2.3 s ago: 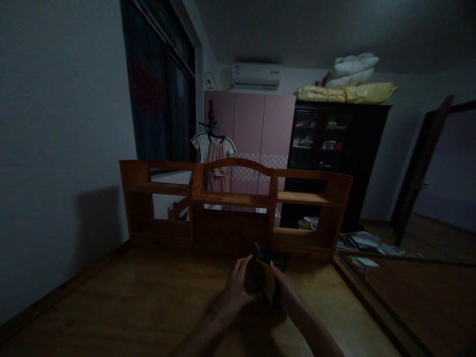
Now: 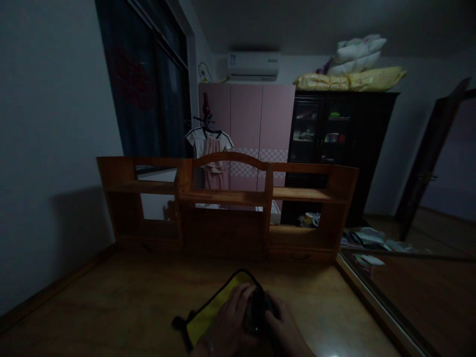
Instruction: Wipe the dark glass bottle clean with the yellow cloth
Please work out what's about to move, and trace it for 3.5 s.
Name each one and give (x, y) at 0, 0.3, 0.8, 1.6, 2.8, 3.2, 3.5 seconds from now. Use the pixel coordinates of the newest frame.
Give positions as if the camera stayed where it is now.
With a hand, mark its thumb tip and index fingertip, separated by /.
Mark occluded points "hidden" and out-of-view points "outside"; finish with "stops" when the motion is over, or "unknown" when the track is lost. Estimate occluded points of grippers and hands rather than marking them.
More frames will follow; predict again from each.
small dark glass bottle: (255, 312) (256, 318) (256, 318) (257, 324) (250, 303) (252, 314) (255, 318)
yellow cloth with black trim: (219, 315) (220, 318) (234, 334) outside outside stops
left hand: (251, 334)/(254, 288) (255, 344)/(258, 292) (260, 345)/(261, 294) (265, 353)/(262, 300) (257, 326)/(250, 285) (259, 338)/(256, 291) (261, 336)/(259, 296)
right hand: (264, 312)/(258, 295) (264, 316)/(257, 305) (265, 309)/(262, 309) (266, 318)/(258, 294) (263, 306)/(255, 300) (261, 313)/(254, 299) (260, 308)/(256, 311)

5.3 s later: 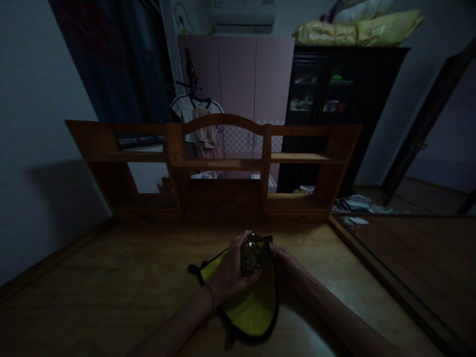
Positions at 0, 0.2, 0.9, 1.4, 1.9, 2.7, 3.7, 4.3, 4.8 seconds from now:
small dark glass bottle: (252, 254) (255, 257) (260, 261) (257, 258) (256, 258) (261, 265) stops
left hand: (259, 271)/(249, 234) (259, 274)/(249, 235) (255, 270)/(257, 247) (261, 273)/(251, 239) (263, 274)/(252, 239) (266, 284)/(265, 248) (265, 282)/(260, 245) stops

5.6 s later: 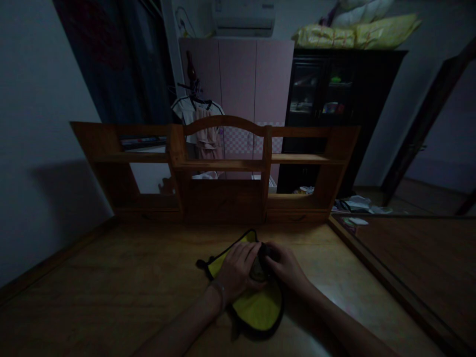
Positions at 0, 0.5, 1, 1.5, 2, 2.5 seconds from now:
left hand: (268, 280)/(262, 245) (259, 271)/(264, 243) (264, 274)/(269, 250) (264, 271)/(256, 240) (262, 277)/(257, 245) (266, 277)/(257, 242)

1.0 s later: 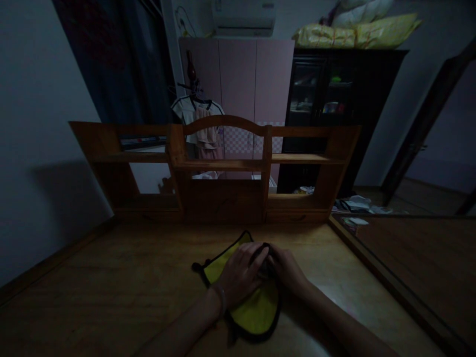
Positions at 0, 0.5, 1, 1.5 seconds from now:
left hand: (264, 275)/(269, 250) (264, 272)/(256, 240) (262, 278)/(257, 246) (266, 277)/(257, 242)

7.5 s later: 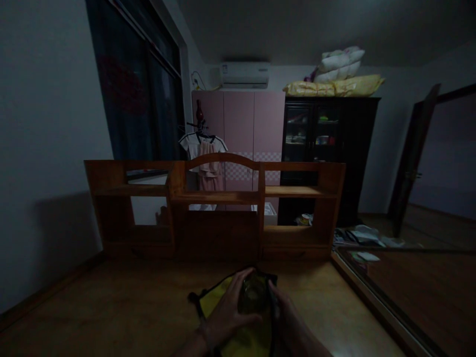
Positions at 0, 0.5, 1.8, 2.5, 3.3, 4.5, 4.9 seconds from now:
small dark glass bottle: (254, 295) (250, 297) (257, 308) stops
yellow cloth with black trim: (238, 321) (239, 332) (239, 335) (241, 338) stops
left hand: (260, 322)/(251, 271) (257, 321)/(248, 275) (263, 334)/(259, 287) (261, 328)/(261, 288) (262, 328)/(257, 282) (261, 326)/(257, 282) (261, 329)/(259, 285)
right hand: (269, 282)/(256, 285) (265, 290)/(257, 281) (258, 307)/(255, 287) (264, 300)/(258, 291) (268, 292)/(260, 288) (270, 301)/(261, 287) (265, 310)/(258, 285)

